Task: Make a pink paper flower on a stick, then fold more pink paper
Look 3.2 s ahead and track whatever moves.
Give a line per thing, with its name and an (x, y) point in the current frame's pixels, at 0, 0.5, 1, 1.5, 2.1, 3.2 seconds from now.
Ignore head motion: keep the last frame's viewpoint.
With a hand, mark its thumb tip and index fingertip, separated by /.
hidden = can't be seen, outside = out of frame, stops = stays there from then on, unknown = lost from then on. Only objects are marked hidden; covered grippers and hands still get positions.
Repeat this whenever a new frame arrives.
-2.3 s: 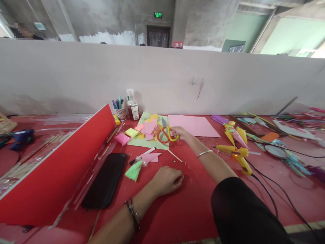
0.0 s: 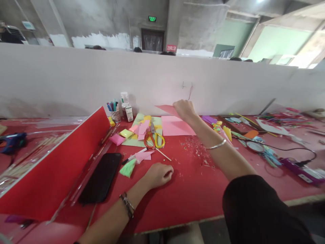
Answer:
pink paper sheet: (172, 110) (176, 116) (169, 182) (157, 189) (163, 183) (102, 194)
left hand: (169, 175)/(170, 177) (150, 149)/(143, 138) (141, 180)/(140, 177) (147, 181)/(147, 185) (154, 188)/(152, 180) (89, 190)/(94, 195)
right hand: (178, 109)/(176, 111) (226, 111)/(223, 127) (211, 180)/(203, 178) (153, 235)/(147, 226) (178, 183)/(174, 168) (164, 162)/(161, 161)

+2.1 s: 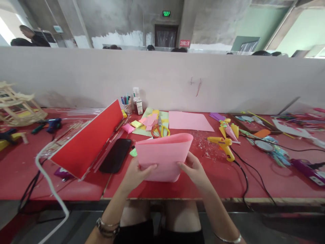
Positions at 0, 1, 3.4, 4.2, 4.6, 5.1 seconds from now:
pink paper sheet: (162, 157) (117, 161) (149, 154) (159, 144) stops
small green clay packet: (134, 152) (134, 152) hidden (161, 150) (160, 158) (159, 158)
left hand: (156, 164)/(155, 159) (108, 159)/(111, 164) (140, 149)/(144, 147) (168, 153)/(161, 139) (168, 161)/(163, 153) (164, 158)/(161, 159)
right hand: (176, 162)/(174, 152) (167, 150)/(165, 150) (151, 129)/(151, 127) (167, 149)/(163, 151) (169, 161)/(164, 162) (164, 160)/(160, 159)

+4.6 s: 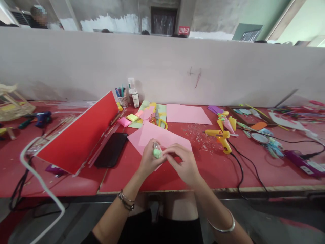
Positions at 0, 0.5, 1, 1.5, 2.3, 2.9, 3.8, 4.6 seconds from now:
pink paper sheet: (155, 139) (155, 139) (155, 139) (155, 139) (159, 144) (158, 163) (164, 174) (164, 166)
small green clay packet: (157, 152) (156, 152) (159, 159) (136, 142) (124, 145) (111, 149) stops
left hand: (166, 154)/(161, 147) (162, 152)/(159, 152) (160, 155)/(159, 155) (139, 142)/(135, 131) (114, 137)/(118, 135) (122, 143)/(122, 133) (144, 182)/(147, 185) (139, 166)/(136, 160)
right hand: (167, 154)/(162, 156) (162, 153)/(157, 152) (160, 159)/(159, 166) (163, 156)/(159, 145) (155, 176)/(154, 162) (163, 189)/(156, 182) (192, 185)/(188, 183) (188, 166)/(189, 173)

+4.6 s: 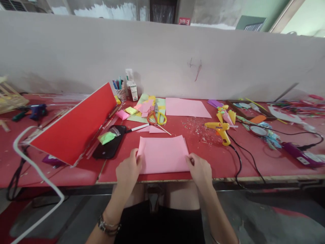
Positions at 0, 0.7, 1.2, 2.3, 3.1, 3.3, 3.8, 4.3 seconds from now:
pink paper sheet: (163, 155) (163, 155) (164, 154) (164, 154) (164, 155) (164, 155) (164, 155) (168, 163)
left hand: (138, 157)/(135, 152) (138, 154)/(135, 150) (152, 159)/(154, 150) (164, 168)/(164, 153) (156, 168)/(157, 153) (147, 167)/(147, 152) (135, 167)/(139, 156) (129, 172)/(133, 157)
right hand: (187, 157)/(188, 164) (189, 158)/(188, 162) (190, 160)/(185, 156) (188, 161)/(179, 153) (178, 186)/(173, 171) (187, 185)/(180, 171) (186, 181)/(185, 171) (172, 183)/(170, 184)

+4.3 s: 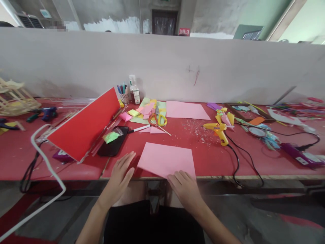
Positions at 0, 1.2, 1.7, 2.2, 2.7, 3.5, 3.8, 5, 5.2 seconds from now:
pink paper sheet: (168, 161) (166, 171) (161, 171) (159, 171) (166, 146) (174, 148) (173, 149) stops
small green clay packet: (112, 136) (112, 136) (112, 136) (112, 136) (112, 136) (123, 120) (132, 120) stops
left hand: (131, 168)/(135, 155) (157, 167)/(161, 163) (159, 165)/(142, 173) (155, 164)/(140, 172) (141, 153)/(138, 137) (126, 122)/(123, 112) unknown
right hand: (171, 178)/(169, 181) (187, 167)/(182, 171) (178, 158)/(178, 141) (178, 157)/(175, 148) (194, 143)/(193, 144) (194, 155)/(193, 153) (191, 156)/(190, 154) stops

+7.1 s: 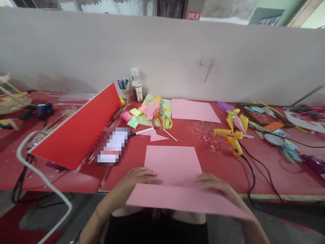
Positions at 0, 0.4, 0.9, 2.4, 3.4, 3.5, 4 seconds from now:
pink paper sheet: (174, 183) (174, 184) (173, 188) (169, 159) stops
left hand: (148, 191)/(158, 182) (144, 182)/(156, 174) (140, 185)/(156, 179) (146, 168)/(140, 180) (141, 168)/(141, 167) (144, 167)/(151, 159) (185, 206)/(189, 176)
right hand: (210, 196)/(197, 191) (195, 179)/(186, 179) (197, 183)/(188, 183) (193, 162)/(199, 177) (192, 162)/(196, 174) (192, 162)/(196, 173) (193, 163)/(195, 171)

